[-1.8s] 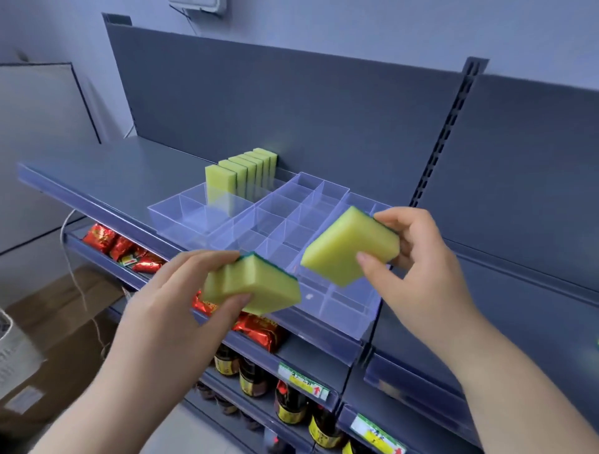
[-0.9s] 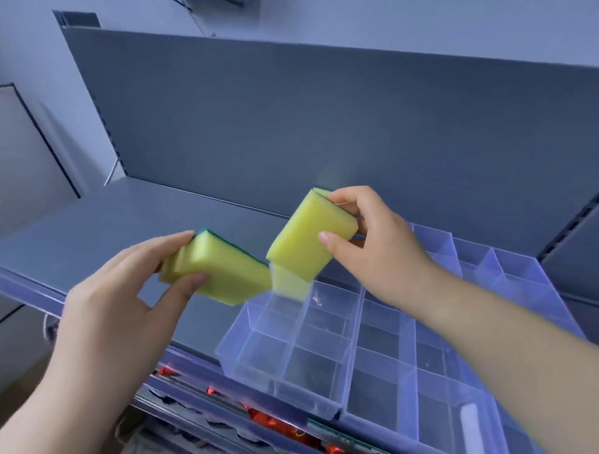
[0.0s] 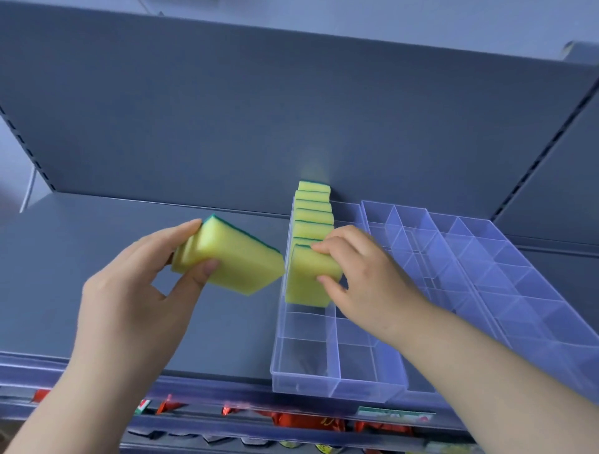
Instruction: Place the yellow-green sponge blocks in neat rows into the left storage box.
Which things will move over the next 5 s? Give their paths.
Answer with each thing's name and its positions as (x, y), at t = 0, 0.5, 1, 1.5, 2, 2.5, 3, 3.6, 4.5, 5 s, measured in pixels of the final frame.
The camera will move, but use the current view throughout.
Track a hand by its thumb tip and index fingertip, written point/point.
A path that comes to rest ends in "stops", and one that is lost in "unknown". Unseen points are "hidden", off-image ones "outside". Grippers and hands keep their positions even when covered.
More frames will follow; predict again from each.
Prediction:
yellow-green sponge: (230, 256) (277, 275) (309, 278) (315, 301) (321, 299) (299, 290) stops
left hand: (210, 262)/(201, 216) (257, 280)/(255, 240) (283, 273)/(292, 244) (304, 297)/(319, 283) (308, 295)/(317, 283) (483, 382)/(476, 348) outside outside outside outside
right hand: (324, 277)/(316, 250) (347, 273)/(312, 264) (377, 277)/(322, 259) (372, 270)/(322, 256) (367, 283)/(320, 260) (565, 390)/(520, 342) outside outside outside outside

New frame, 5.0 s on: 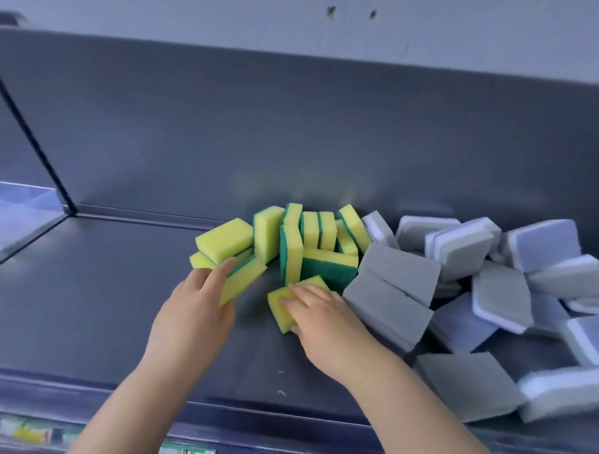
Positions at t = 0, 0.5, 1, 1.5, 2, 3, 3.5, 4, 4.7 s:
yellow-green sponge: (292, 303) (275, 320) (318, 323) (350, 309) (166, 371) hidden outside outside outside
yellow-green sponge: (241, 280) (230, 291) (278, 301) (264, 308) (76, 395) outside outside outside outside
left hand: (226, 304)/(230, 260) (219, 307)/(218, 272) (280, 318)/(279, 283) (267, 321)/(267, 285) (74, 410)/(81, 358) outside outside outside outside
right hand: (294, 316)/(276, 289) (262, 331)/(252, 279) (296, 333)/(317, 293) (343, 320)/(353, 287) (173, 380)/(200, 329) outside outside outside outside

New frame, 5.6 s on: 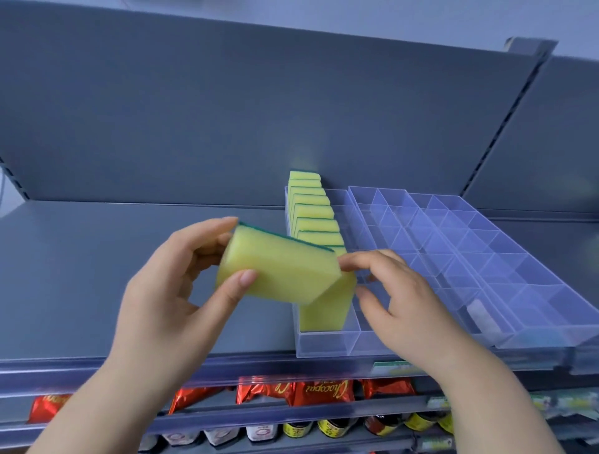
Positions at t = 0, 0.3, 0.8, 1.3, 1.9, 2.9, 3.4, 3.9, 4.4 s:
yellow-green sponge: (329, 301) (340, 284) stops
yellow-green sponge: (279, 265) (302, 274) (329, 291) (340, 319) (350, 330) stops
left hand: (253, 273)/(243, 218) (285, 284)/(279, 236) (323, 285)/(325, 251) (336, 310)/(343, 292) (377, 303)/(378, 280) outside outside outside outside
right hand: (354, 285)/(330, 268) (383, 280)/(342, 267) (386, 277)/(338, 264) (377, 271)/(329, 260) (399, 293)/(377, 271) outside outside outside outside

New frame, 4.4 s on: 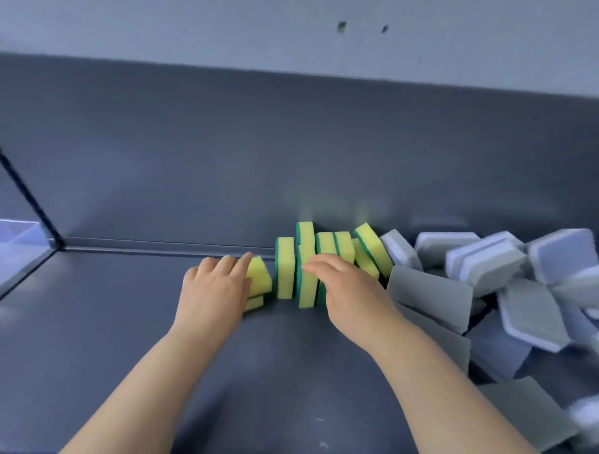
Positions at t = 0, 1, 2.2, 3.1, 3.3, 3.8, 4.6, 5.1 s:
yellow-green sponge: (255, 276) (252, 288) (246, 278) (25, 431) outside outside outside outside
yellow-green sponge: (307, 279) (326, 282) (342, 283) (116, 387) outside outside outside outside
yellow-green sponge: (254, 302) (194, 294) (184, 265) stops
left hand: (242, 283)/(240, 263) (254, 305)/(248, 261) (252, 291)/(245, 251) outside/(4, 419) outside unknown
right hand: (338, 283)/(300, 258) (349, 303)/(336, 277) (361, 293)/(360, 260) (130, 397)/(143, 341) outside outside outside outside

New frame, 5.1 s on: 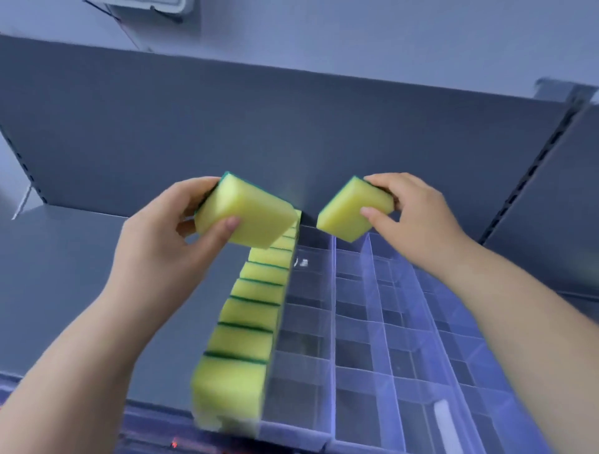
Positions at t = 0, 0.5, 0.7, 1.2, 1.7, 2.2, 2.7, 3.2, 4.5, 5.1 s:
yellow-green sponge: (245, 212) (234, 190) (233, 186) (249, 187) (312, 222) (318, 230) (316, 241) (316, 244) (317, 321) hidden
yellow-green sponge: (354, 209) (326, 217) (321, 218) (314, 236) (316, 230) (318, 224) (320, 217) (320, 217) (320, 217) hidden
left hand: (234, 218)/(230, 183) (231, 196)/(232, 164) (229, 192)/(230, 161) (243, 189)/(245, 159) (307, 215)/(314, 189) (319, 219)/(326, 201) (304, 225)/(308, 226) (311, 226)/(321, 221) outside outside
right hand: (366, 206)/(362, 177) (330, 211)/(331, 188) (324, 212)/(323, 191) (326, 226)/(317, 218) (361, 229)/(337, 204) (360, 224)/(329, 215) (358, 223)/(330, 212) (347, 231)/(321, 221) outside unknown

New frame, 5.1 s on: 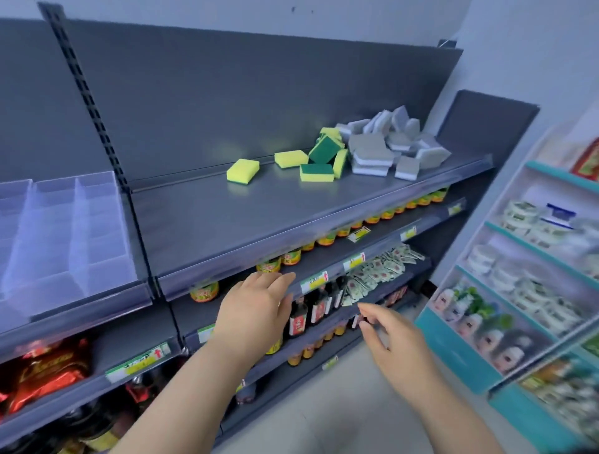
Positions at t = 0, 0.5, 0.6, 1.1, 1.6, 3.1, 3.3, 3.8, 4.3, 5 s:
yellow-green sponge: (316, 172) (316, 172) (316, 172) (316, 172) (318, 178) (332, 151) (338, 152) (344, 165) (342, 168) (259, 299)
yellow-green sponge: (340, 163) (340, 163) (340, 163) (340, 163) (337, 166) (347, 164) (350, 161) (346, 166) (352, 162) (281, 258)
left hand: (286, 296)/(287, 283) (314, 205)/(315, 196) (312, 189)/(312, 181) (315, 182)/(315, 167) (329, 194)/(320, 176) (333, 150)/(332, 126) (341, 152)/(339, 134) (348, 165)/(346, 151) (351, 167)/(340, 157) (260, 307)/(236, 285)
right hand: (360, 324)/(353, 304) (367, 227)/(361, 215) (370, 203)/(364, 193) (365, 159)/(358, 149) (348, 170)/(334, 157) (356, 159)/(344, 146) (356, 151)/(352, 152) (353, 166)/(346, 152) (358, 159)/(349, 147) (287, 260)/(264, 243)

